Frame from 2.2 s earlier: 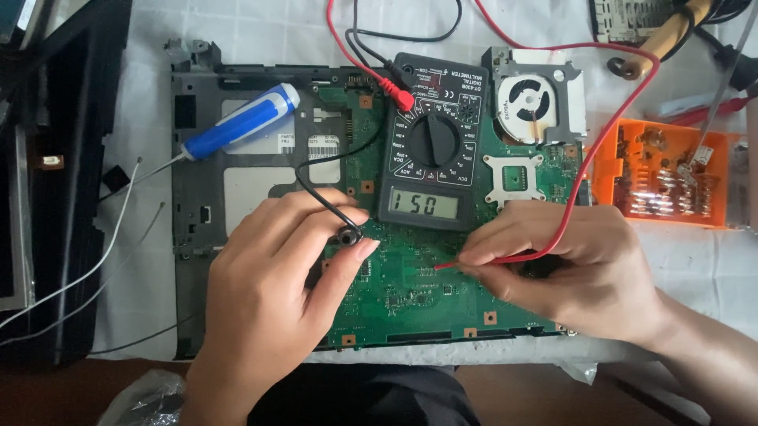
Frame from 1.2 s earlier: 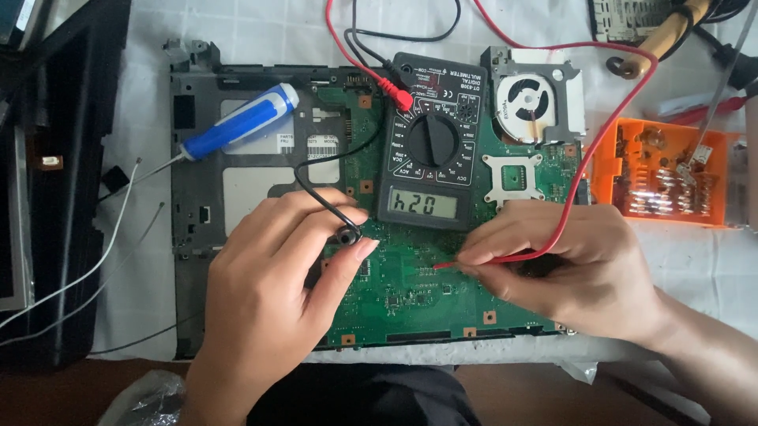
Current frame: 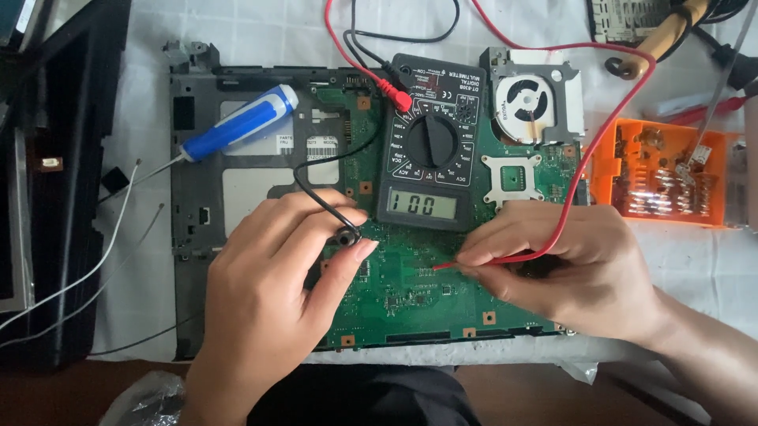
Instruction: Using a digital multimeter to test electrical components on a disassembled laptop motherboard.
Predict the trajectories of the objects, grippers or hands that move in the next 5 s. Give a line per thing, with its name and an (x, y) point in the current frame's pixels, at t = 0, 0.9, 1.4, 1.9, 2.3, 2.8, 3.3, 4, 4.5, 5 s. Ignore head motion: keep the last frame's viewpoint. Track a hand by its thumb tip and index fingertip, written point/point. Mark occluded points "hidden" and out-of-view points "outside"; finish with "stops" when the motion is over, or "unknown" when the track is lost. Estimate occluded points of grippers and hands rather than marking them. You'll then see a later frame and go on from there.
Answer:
red multimeter probe: (450, 265) (450, 265) (451, 266) (450, 267) (451, 271) (472, 254) (446, 251) stops
right hand: (469, 270)/(468, 266) (469, 271)/(468, 266) (469, 271)/(468, 266) (467, 273)/(466, 267) (469, 271)/(466, 265) (500, 259)/(500, 249) (465, 265)/(463, 250) stops

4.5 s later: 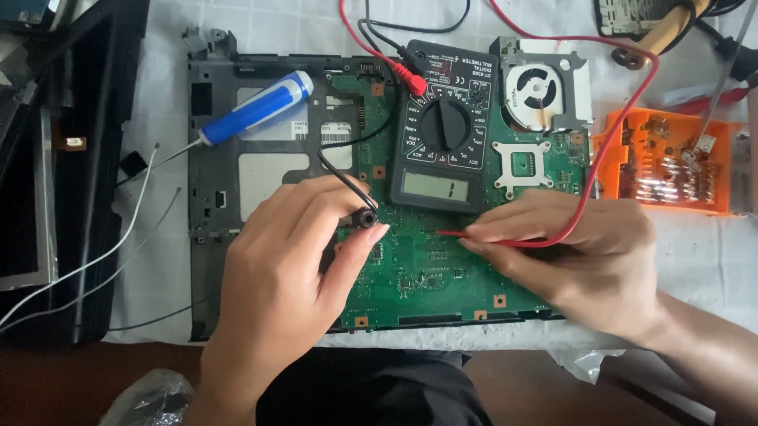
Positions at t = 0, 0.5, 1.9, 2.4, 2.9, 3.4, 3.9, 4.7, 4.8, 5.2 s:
red multimeter probe: (457, 233) (455, 230) (455, 230) (455, 231) (455, 230) (456, 231) (460, 240) (452, 261) (454, 264) (455, 267)
right hand: (475, 249)/(476, 238) (475, 245)/(474, 234) (475, 244)/(474, 232) (476, 244)/(474, 232) (475, 244)/(473, 232) (477, 244)/(477, 230) (481, 254)/(479, 242) (480, 270)/(469, 267) (480, 271)/(471, 265) (474, 267)/(473, 267)

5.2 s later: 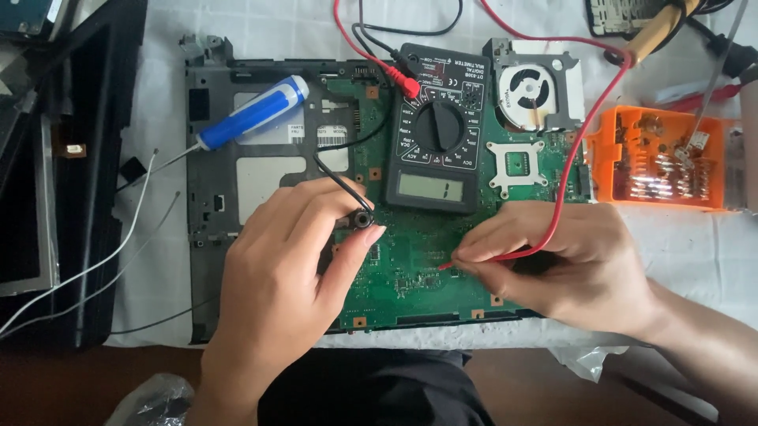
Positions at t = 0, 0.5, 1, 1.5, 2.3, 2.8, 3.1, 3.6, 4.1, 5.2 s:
right hand: (469, 265)/(468, 265) (470, 267)/(467, 264) (469, 268)/(464, 262) (470, 269)/(464, 263) (469, 269)/(466, 260) (468, 268)/(468, 259) (472, 267)/(466, 261) (469, 270)/(468, 261) (470, 269)/(467, 260) (476, 260)/(468, 247)

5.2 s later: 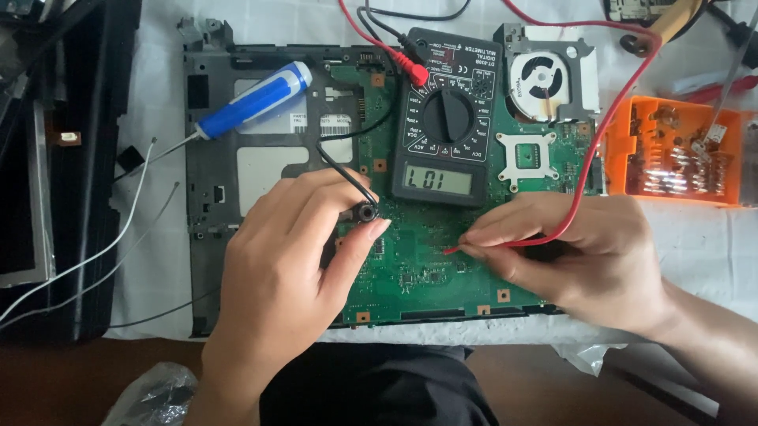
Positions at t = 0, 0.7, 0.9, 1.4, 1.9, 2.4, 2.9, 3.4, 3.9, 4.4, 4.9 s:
red multimeter probe: (456, 250) (452, 250) (452, 250) (452, 251) (457, 249) (458, 248) (455, 249) (455, 250) (457, 252) (434, 271) (431, 269)
right hand: (483, 254)/(476, 241) (484, 256)/(475, 242) (483, 255)/(474, 242) (484, 256)/(474, 243) (485, 255)/(477, 240) (482, 254)/(479, 241) (482, 255)/(477, 240) (484, 256)/(475, 240) (484, 255)/(476, 244) (465, 278)/(454, 266) (463, 272)/(451, 262)

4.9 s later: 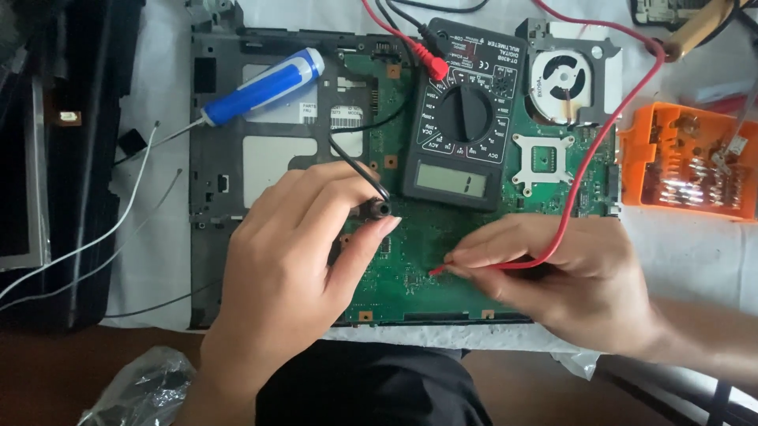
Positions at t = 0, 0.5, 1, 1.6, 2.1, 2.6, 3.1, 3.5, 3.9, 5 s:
red multimeter probe: (441, 270) (450, 269) (464, 269) (462, 268) (477, 258) (469, 262) stops
right hand: (473, 275)/(461, 263) (480, 275)/(468, 260) (480, 267)/(480, 273) (477, 271)/(481, 277) (486, 256)/(501, 265) (480, 264)/(489, 270) stops

